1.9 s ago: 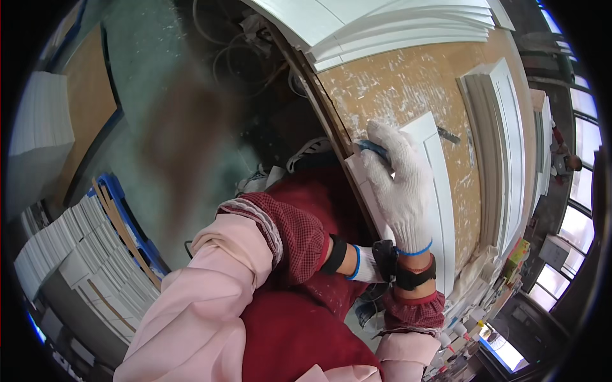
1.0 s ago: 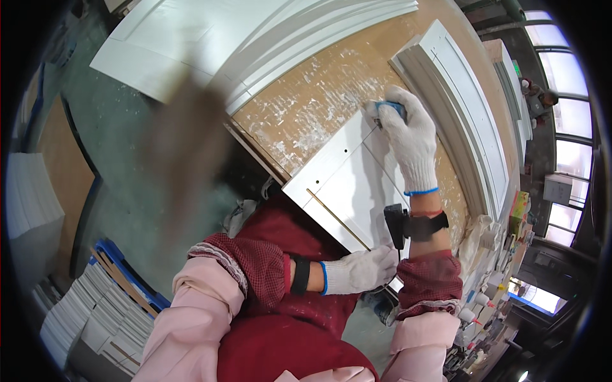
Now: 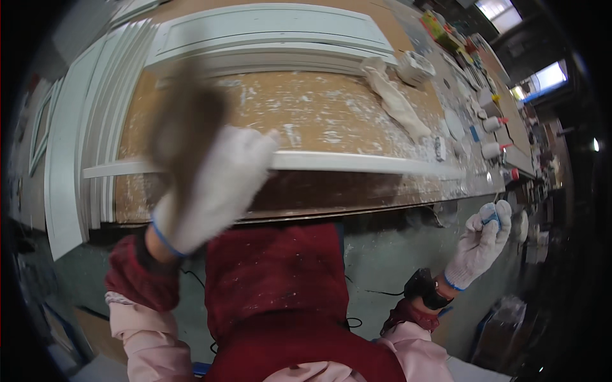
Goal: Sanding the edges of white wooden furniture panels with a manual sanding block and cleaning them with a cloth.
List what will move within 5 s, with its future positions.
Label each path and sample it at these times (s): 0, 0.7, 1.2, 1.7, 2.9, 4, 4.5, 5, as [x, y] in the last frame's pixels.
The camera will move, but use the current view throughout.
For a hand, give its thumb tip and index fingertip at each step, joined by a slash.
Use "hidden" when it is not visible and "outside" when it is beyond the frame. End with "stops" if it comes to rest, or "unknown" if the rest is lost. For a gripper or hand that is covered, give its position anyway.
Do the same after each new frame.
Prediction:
white wooden door panel: [277, 162] [277, 170] [288, 172] [268, 171] stops
small blue and white sanding block: [491, 216] [430, 214] [416, 217] [354, 195] [309, 220] hidden [230, 179] [298, 212]
thin metal scraper blade: [186, 115] [186, 115] [186, 115] [186, 115] [186, 115] [196, 111] [287, 175] [353, 218]
left hand: [258, 173]/[273, 139] [224, 122]/[217, 125] [283, 225]/[297, 187] [342, 230]/[340, 205] [297, 215]/[295, 204] [302, 232]/[299, 219] [262, 182]/[254, 171] [320, 225]/[314, 213]
right hand: [490, 227]/[498, 206] [429, 216]/[437, 206] [412, 219]/[421, 210] [347, 205]/[361, 182] [237, 129]/[219, 115] [209, 114]/[210, 120] [309, 177]/[293, 144] [353, 225]/[354, 202]

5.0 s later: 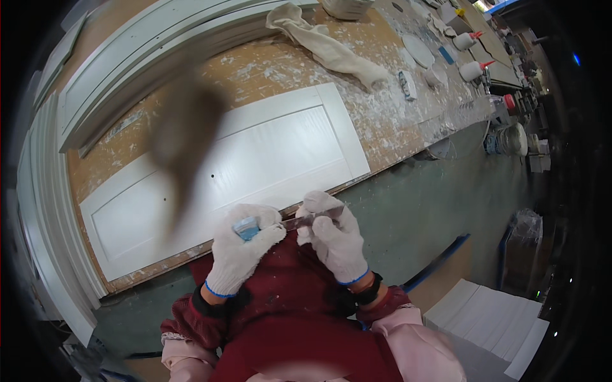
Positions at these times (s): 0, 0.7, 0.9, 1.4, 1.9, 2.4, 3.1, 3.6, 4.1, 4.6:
small blue and white sanding block: [247, 228] [280, 225] [278, 228] [274, 228] [275, 225] stops
thin metal scraper blade: [308, 219] [357, 169] [354, 169] [349, 166] [349, 167] [349, 167] [355, 171] [353, 164] [350, 164] [351, 169]
left hand: [276, 233]/[265, 223] [274, 215]/[272, 211] [271, 219]/[271, 215] [269, 219]/[270, 216] [272, 217]/[267, 214] stops
right hand: [314, 223]/[308, 193] [371, 171]/[358, 158] [371, 171]/[354, 161] [365, 168]/[346, 157] [366, 171]/[347, 162] [365, 169]/[349, 161] [369, 175]/[352, 171] [368, 168]/[352, 159] [368, 164]/[351, 158] [367, 170]/[350, 167]

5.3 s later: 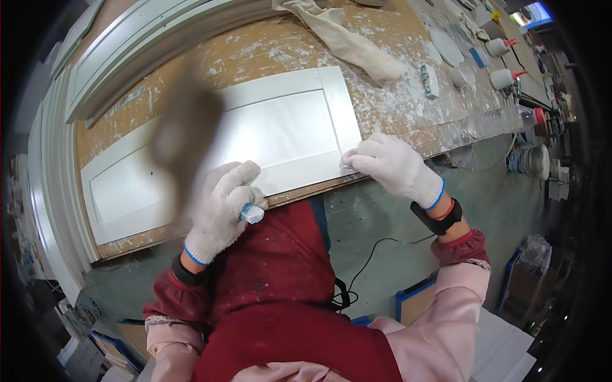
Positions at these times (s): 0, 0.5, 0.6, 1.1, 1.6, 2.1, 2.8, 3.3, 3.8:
small blue and white sanding block: [251, 213] [251, 213] [250, 212] [254, 215] [264, 217] [265, 216] [267, 215] [263, 214] [271, 214]
thin metal scraper blade: [348, 167] [348, 163] [347, 160] [362, 168] [357, 164] [359, 165] stops
left hand: [259, 203]/[251, 200] [261, 201]/[249, 200] [260, 202]/[249, 199] [260, 205]/[251, 202] [262, 207]/[255, 200] [260, 206]/[256, 196] [263, 209]/[253, 198] [259, 197]/[255, 183] [264, 213]/[258, 204]
right hand: [363, 168]/[350, 161] [361, 168]/[347, 162] [361, 163]/[347, 158] [372, 177]/[360, 166] [367, 171]/[353, 158] [373, 171]/[354, 160] stops

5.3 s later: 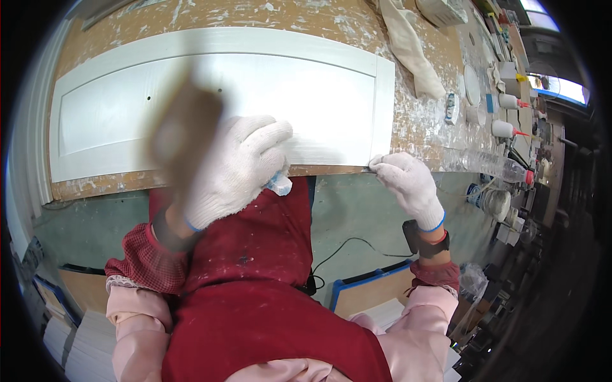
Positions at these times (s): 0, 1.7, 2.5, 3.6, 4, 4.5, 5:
small blue and white sanding block: [279, 183] [285, 182] [294, 184] [297, 185] [292, 184] stops
thin metal scraper blade: [369, 170] [370, 168] [380, 164] [394, 169] [371, 159] [396, 155] [375, 157]
left hand: [268, 177]/[267, 169] [277, 162]/[281, 151] [281, 173]/[281, 158] [282, 173]/[285, 159] [279, 170]/[283, 159] stops
right hand: [382, 171]/[374, 164] [367, 172]/[371, 164] [374, 171]/[380, 166] [384, 172]/[388, 169] [368, 165]/[375, 158] [386, 158]/[393, 152] [375, 162]/[380, 156]

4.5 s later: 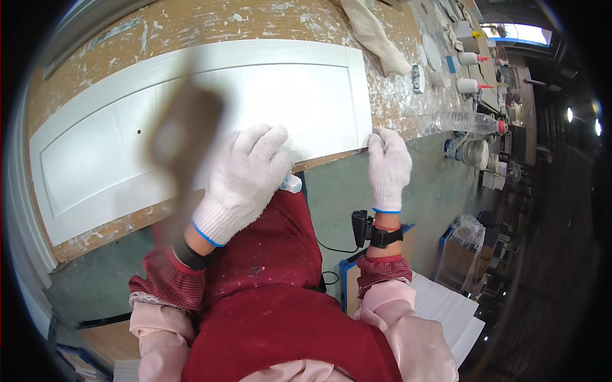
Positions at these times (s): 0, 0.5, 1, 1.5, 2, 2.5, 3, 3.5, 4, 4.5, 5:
small blue and white sanding block: [290, 182] [288, 183] [287, 182] [291, 183] [290, 182] [288, 184] [280, 186] [282, 195] stops
thin metal scraper blade: [374, 132] [355, 138] [361, 135] [357, 138] [363, 128] [379, 129] [352, 67] [344, 65] [337, 70] [349, 57] [331, 59]
left hand: [270, 171]/[273, 161] [273, 172]/[273, 162] [275, 173]/[280, 155] [274, 172]/[276, 162] [273, 173]/[276, 161] [270, 175]/[275, 162] [271, 178]/[269, 165] [269, 183]/[273, 176] stops
right hand: [366, 136]/[370, 129] [357, 142]/[360, 136] [357, 142]/[362, 136] [354, 143]/[359, 137] [356, 135]/[360, 129] [377, 133]/[379, 127] [357, 75]/[357, 65] [347, 77]/[344, 68] [344, 77]/[339, 69] [348, 68]/[344, 60] [337, 68]/[337, 65]

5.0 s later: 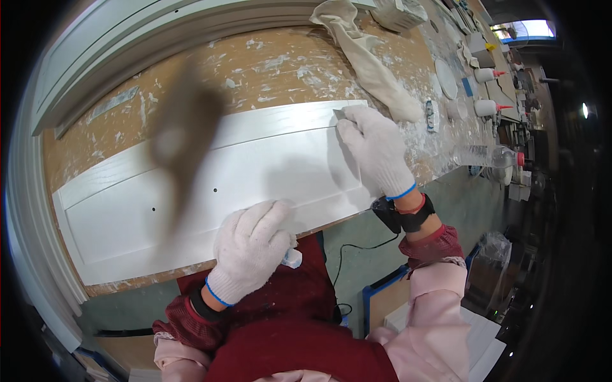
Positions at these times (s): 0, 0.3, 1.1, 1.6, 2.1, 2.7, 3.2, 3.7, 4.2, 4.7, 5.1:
white wooden door panel: [208, 190] [208, 190] [208, 190] [208, 190] [208, 190] [208, 190] [208, 190] [224, 185] [191, 194] [174, 196] [173, 199]
small blue and white sanding block: [292, 258] [298, 255] [303, 251] [305, 252] [290, 262] [289, 262] [289, 258] [329, 232] [245, 258] [250, 261] [261, 266]
thin metal scraper blade: [339, 114] [356, 113] [359, 102] [391, 112] [349, 109] [359, 99] [364, 199] [355, 128] [282, 112] [206, 103] [89, 168]
left hand: [284, 246]/[281, 239] [287, 244]/[282, 235] [290, 240]/[285, 233] [290, 240]/[286, 234] [286, 247]/[280, 241] [283, 249]/[280, 242] [283, 246]/[278, 239] [316, 224]/[314, 217] [235, 252]/[224, 245] [237, 251]/[225, 244] [253, 260]/[240, 251]
right hand: [345, 125]/[347, 119] [352, 121]/[359, 117] [354, 109]/[363, 111] [387, 112]/[390, 108] [349, 116]/[348, 114] [365, 105]/[367, 102] [371, 204]/[364, 195] [359, 142]/[357, 130] [385, 100]/[392, 94] [205, 116]/[212, 101] [95, 176]/[93, 162]

